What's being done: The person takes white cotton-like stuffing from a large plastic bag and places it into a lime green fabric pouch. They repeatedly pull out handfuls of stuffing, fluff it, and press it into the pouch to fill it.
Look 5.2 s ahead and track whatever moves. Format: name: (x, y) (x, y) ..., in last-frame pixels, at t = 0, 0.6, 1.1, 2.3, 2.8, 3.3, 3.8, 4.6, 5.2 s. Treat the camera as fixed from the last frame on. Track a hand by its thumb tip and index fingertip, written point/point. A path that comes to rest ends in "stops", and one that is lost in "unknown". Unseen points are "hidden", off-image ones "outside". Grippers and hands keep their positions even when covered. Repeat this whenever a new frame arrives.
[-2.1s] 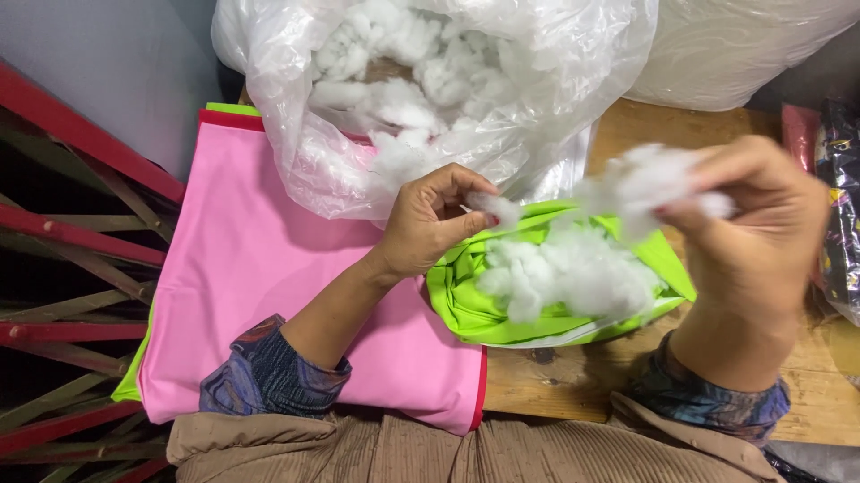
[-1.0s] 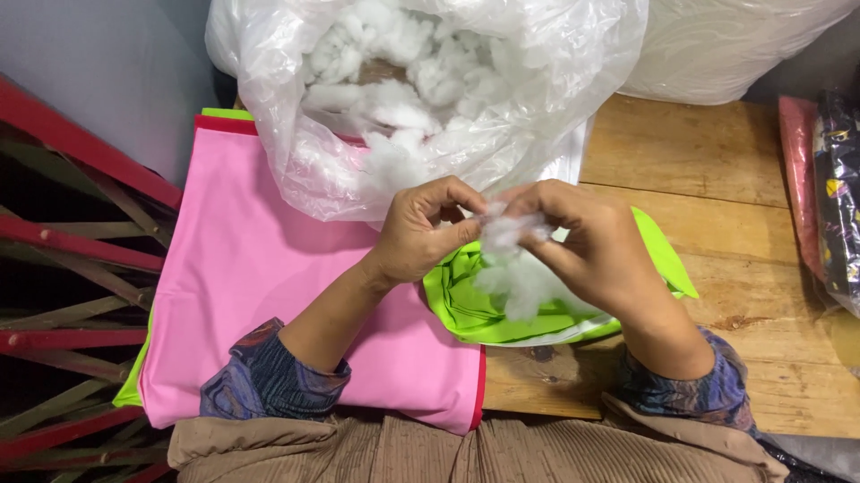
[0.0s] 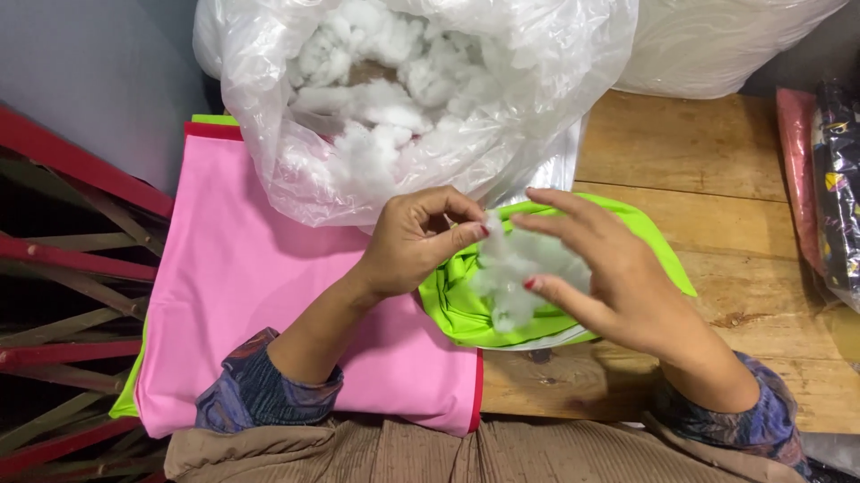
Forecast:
tuft of white stuffing: (365, 157) (365, 157) (365, 157) (480, 222) (478, 228) (475, 220) (479, 221) (484, 215) (527, 214)
left hand: (485, 231)/(484, 226) (419, 163)/(417, 158) (323, 115)/(341, 96) (495, 238)/(496, 176) (502, 243)/(494, 219) (486, 231)/(476, 202) (486, 239)/(475, 214) (465, 233)/(487, 171) (483, 224)/(480, 200)
right hand: (531, 282)/(517, 222) (531, 277)/(518, 240) (401, 223)/(376, 155) (495, 248)/(497, 192) (517, 232)/(514, 220) (637, 222)/(639, 212) (520, 233)/(537, 232) (513, 242)/(524, 189) (578, 228)/(584, 217)

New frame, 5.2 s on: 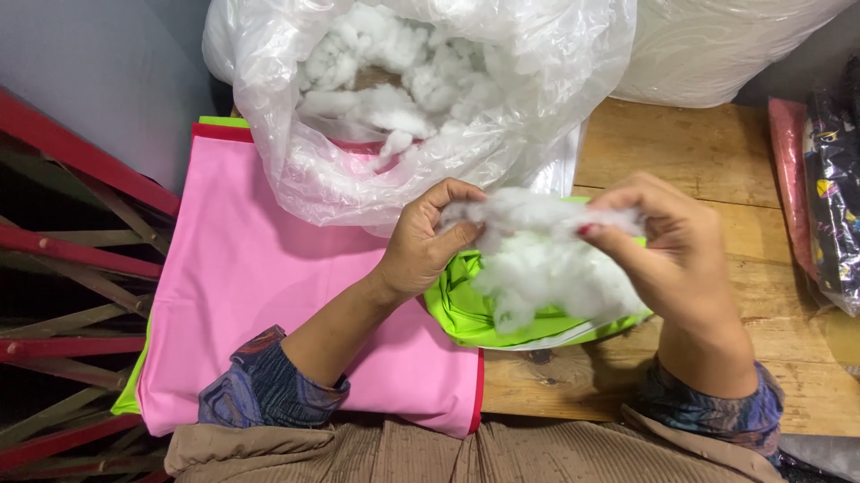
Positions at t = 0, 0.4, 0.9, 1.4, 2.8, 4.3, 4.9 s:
tuft of white stuffing: (531, 215) (592, 255) (500, 223) (579, 229) (514, 235) (506, 245) (523, 238)
left hand: (487, 225)/(484, 202) (472, 206)/(477, 183) (499, 244)/(496, 214) (473, 209)/(478, 211) (489, 262)/(512, 225) (494, 235)/(504, 215) (481, 245)/(484, 163)
right hand: (580, 230)/(586, 218) (639, 271)/(629, 262) (530, 237)/(545, 227) (675, 245)/(674, 226) (537, 238)/(536, 215) (514, 253)/(514, 241) (528, 267)/(527, 193)

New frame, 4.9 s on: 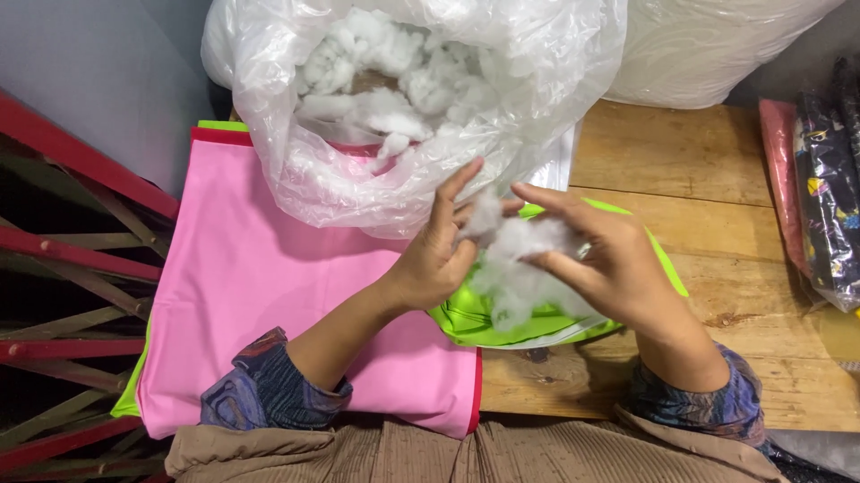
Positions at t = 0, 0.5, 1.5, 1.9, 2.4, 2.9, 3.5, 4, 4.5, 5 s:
tuft of white stuffing: (517, 235) (515, 228) (511, 227) (605, 217) (516, 235) (609, 222) (505, 258) (591, 277) (574, 257) (574, 257)
left hand: (477, 242)/(479, 161) (490, 235)/(485, 204) (493, 242)/(486, 221) (480, 219)/(479, 215) (490, 232)/(489, 217) (482, 218)/(479, 210) (487, 242)/(481, 181) (610, 319)/(627, 238) (548, 288)/(549, 237) (559, 285)/(562, 216)
right hand: (523, 263)/(521, 190) (531, 239)/(536, 225) (520, 244)/(515, 236) (593, 229)/(606, 209) (520, 258)/(502, 203) (599, 230)/(606, 213) (512, 268)/(496, 253) (602, 265)/(605, 233) (563, 258)/(569, 227) (593, 267)/(604, 204)

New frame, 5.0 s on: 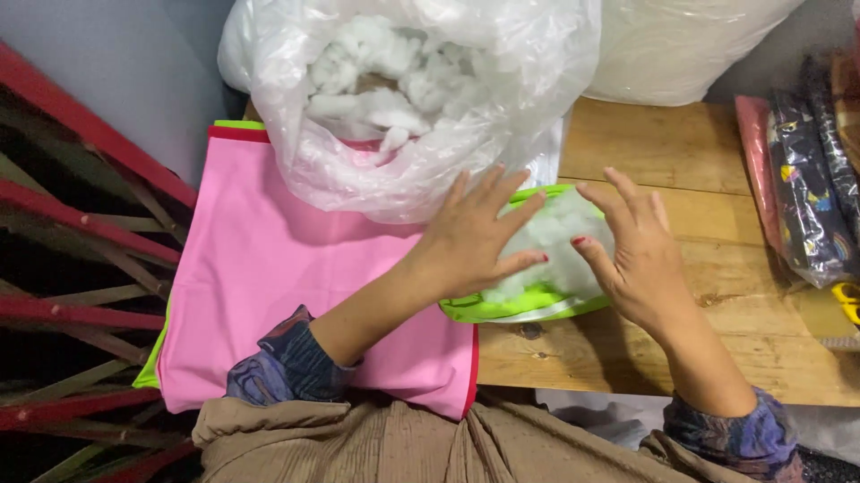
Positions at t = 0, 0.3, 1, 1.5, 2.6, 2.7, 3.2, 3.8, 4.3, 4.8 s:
clump of white stuffing: (375, 110) (396, 118) (452, 98) (493, 150) (492, 153) (489, 159) (497, 159) (494, 171) (526, 163) (512, 160)
left hand: (543, 259)/(545, 197) (377, 119)/(387, 79) (418, 94)/(411, 40) (468, 153)/(483, 113) (499, 164)/(470, 149) (499, 171)/(467, 159) (483, 144)/(475, 126) (498, 175)/(499, 135) (488, 166)/(484, 129) (485, 173)/(484, 115)
right hand: (572, 240)/(581, 185) (427, 165)/(422, 126) (464, 108)/(458, 92) (547, 135)/(530, 109) (522, 160)/(536, 119) (515, 161)/(520, 128) (542, 154)/(555, 137) (509, 196)/(516, 128) (602, 162)/(604, 155) (561, 181)/(579, 169)

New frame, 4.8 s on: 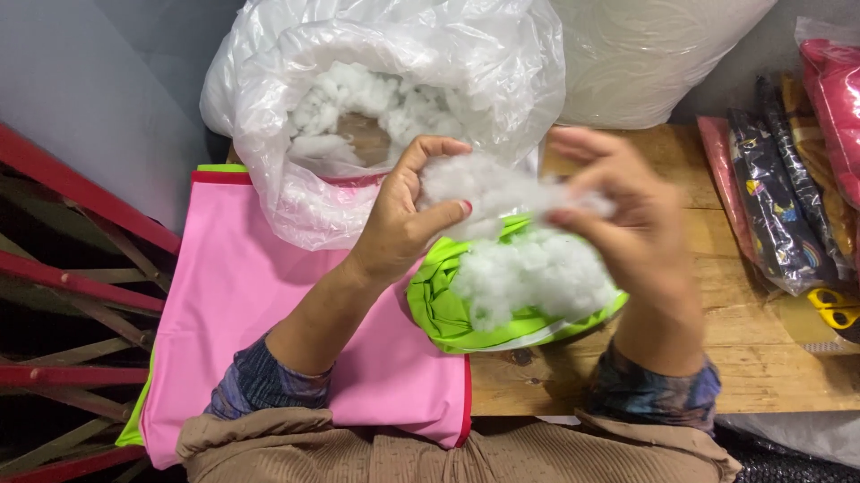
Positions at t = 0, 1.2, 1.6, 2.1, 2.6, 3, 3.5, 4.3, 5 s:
clump of white stuffing: (494, 190) (470, 187) (515, 170) (486, 190) (562, 180) (496, 194) (539, 187) (553, 209) (507, 200)
left hand: (468, 208)/(464, 153) (464, 186)/(440, 161) (451, 168)/(441, 155) (463, 188)/(464, 155) (462, 180)/(444, 160) (474, 191)/(455, 173) (470, 193)/(454, 168) (491, 223)/(476, 192) (483, 207)/(468, 172)
right hand: (542, 213)/(557, 202) (486, 223)/(493, 171) (572, 179)/(584, 167) (509, 236)/(512, 223) (603, 195)/(618, 180) (508, 244)/(514, 182) (569, 188)/(579, 174) (562, 217)/(572, 196) (503, 214)/(507, 189)

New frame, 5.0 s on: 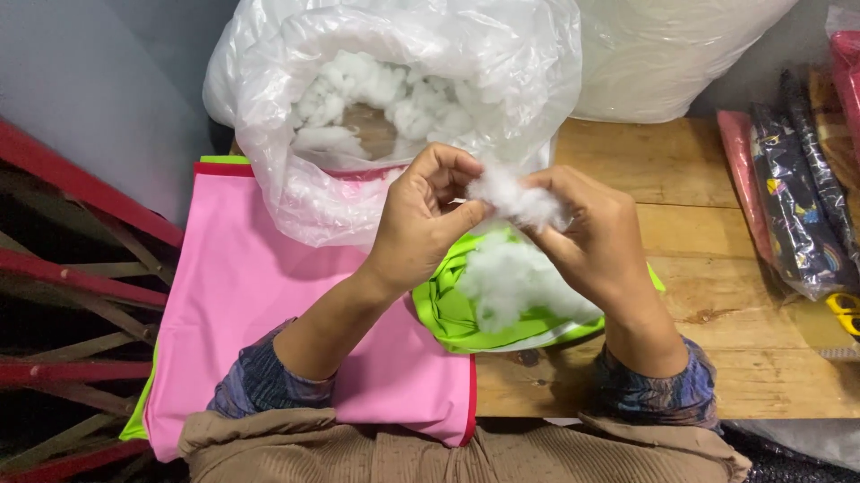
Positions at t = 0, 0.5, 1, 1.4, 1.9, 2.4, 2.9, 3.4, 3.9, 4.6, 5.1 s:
clump of white stuffing: (517, 199) (584, 194) (532, 218) (548, 210) (597, 197) (558, 209) (612, 206) (556, 230) (633, 249) (554, 264) (537, 267)
left hand: (492, 205)/(477, 169) (480, 193)/(463, 168) (497, 216)/(494, 204) (496, 212)/(491, 205) (482, 193)/(463, 187) (492, 206)/(486, 201) (474, 193)/(481, 166) (503, 227)/(497, 213) (501, 243)/(517, 241) (548, 300)/(542, 240) (517, 287)/(526, 249)
right hand: (513, 213)/(518, 187) (617, 194)/(618, 181) (519, 240)/(528, 224) (544, 214)/(561, 200) (584, 210)/(603, 154) (542, 208)/(557, 198) (590, 210)/(607, 184) (529, 239)/(538, 222) (610, 268)/(605, 218) (555, 294)/(550, 250) (547, 270)/(544, 233)

